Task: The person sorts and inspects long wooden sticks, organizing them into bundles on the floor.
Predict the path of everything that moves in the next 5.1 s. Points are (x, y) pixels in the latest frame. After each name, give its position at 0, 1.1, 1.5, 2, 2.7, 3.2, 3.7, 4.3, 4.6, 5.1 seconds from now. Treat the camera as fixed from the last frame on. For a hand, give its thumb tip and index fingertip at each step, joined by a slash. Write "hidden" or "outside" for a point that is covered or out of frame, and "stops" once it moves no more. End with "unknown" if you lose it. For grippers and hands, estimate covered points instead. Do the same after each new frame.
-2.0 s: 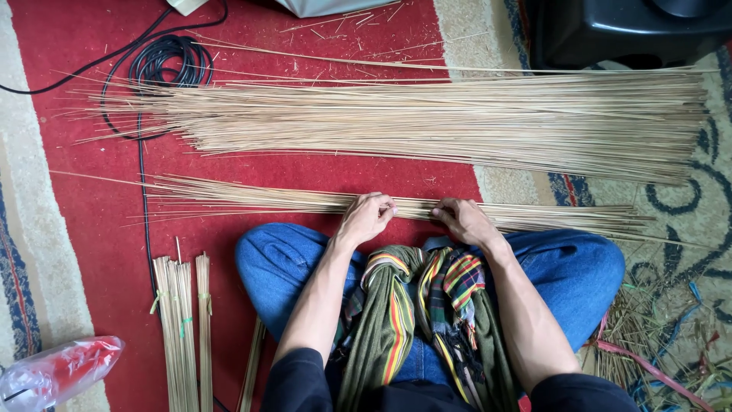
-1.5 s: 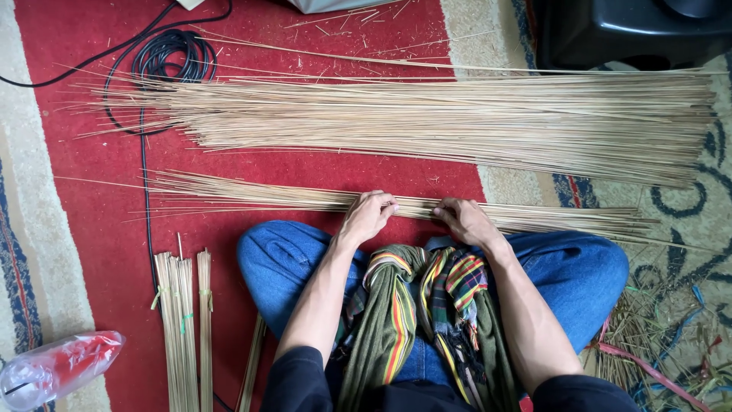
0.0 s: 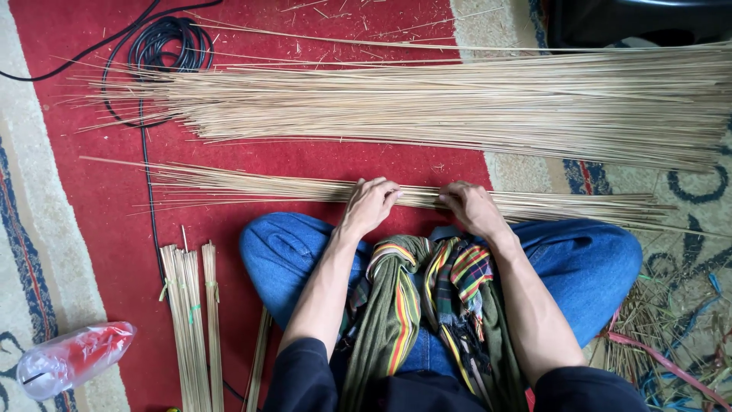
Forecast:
long thin wooden stick: hidden hidden hidden hidden hidden (443, 148) (441, 162) (440, 163) (438, 168) (436, 172)
left hand: (397, 193)/(400, 191) (395, 196)/(395, 194) (391, 193)/(392, 194) (375, 189)/(370, 187) (387, 167)/(384, 145) (380, 162)/(382, 145) (380, 161)/(379, 159) (380, 165)/(380, 165) (390, 163)/(391, 165) (395, 172)/(395, 172)
right hand: (441, 200)/(439, 198) (447, 202)/(446, 201) (446, 204)/(445, 205) (439, 197)/(441, 191) (466, 169)/(468, 152) (467, 167)/(467, 151) (467, 166)/(470, 160) (467, 166)/(474, 163) (447, 173)/(455, 173) (445, 177)/(451, 176)

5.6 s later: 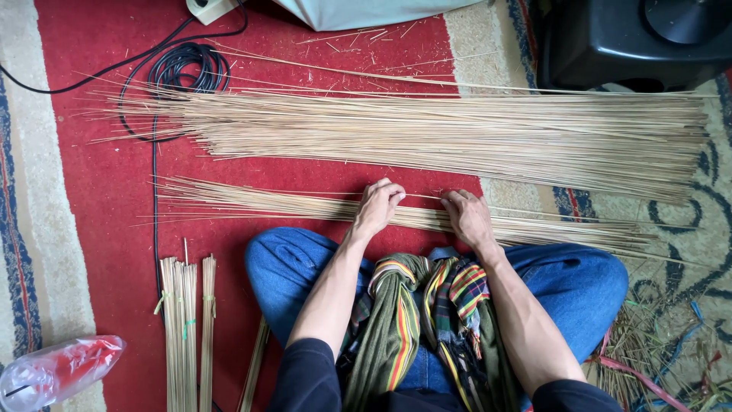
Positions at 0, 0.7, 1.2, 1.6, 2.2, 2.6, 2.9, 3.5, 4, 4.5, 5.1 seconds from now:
left hand: (401, 196)/(404, 195) (394, 195)/(396, 196) (396, 196)/(398, 196) (399, 201)/(404, 201) (399, 202)/(401, 202) (399, 201)/(401, 201) (389, 192)/(389, 192) (391, 192)/(387, 193) (390, 188)/(386, 190) (379, 187)/(375, 187) (396, 194)/(395, 194)
right hand: (441, 201)/(441, 201) (447, 201)/(446, 199) (447, 200)/(446, 199) (439, 207)/(437, 202) (440, 209)/(438, 208) (440, 208)/(436, 205) (450, 200)/(447, 197) (447, 203)/(445, 199) (451, 198)/(448, 195) stops

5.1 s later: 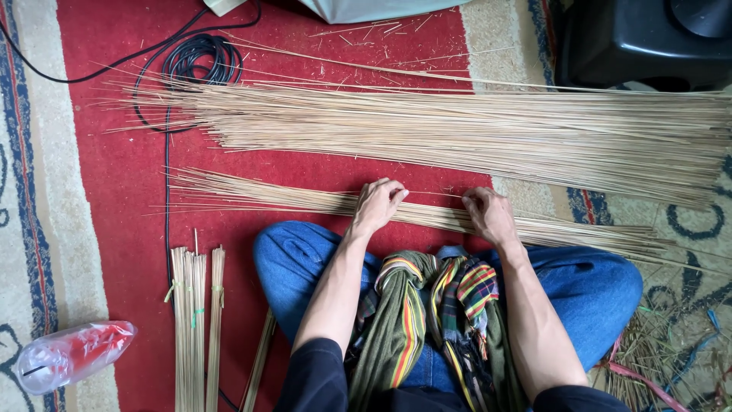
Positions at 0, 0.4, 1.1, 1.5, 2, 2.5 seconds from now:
left hand: (405, 192)/(405, 192) (410, 197)/(411, 196) (407, 198)/(409, 197) (405, 198)/(409, 196) (404, 193)/(405, 192) (397, 184)/(391, 184)

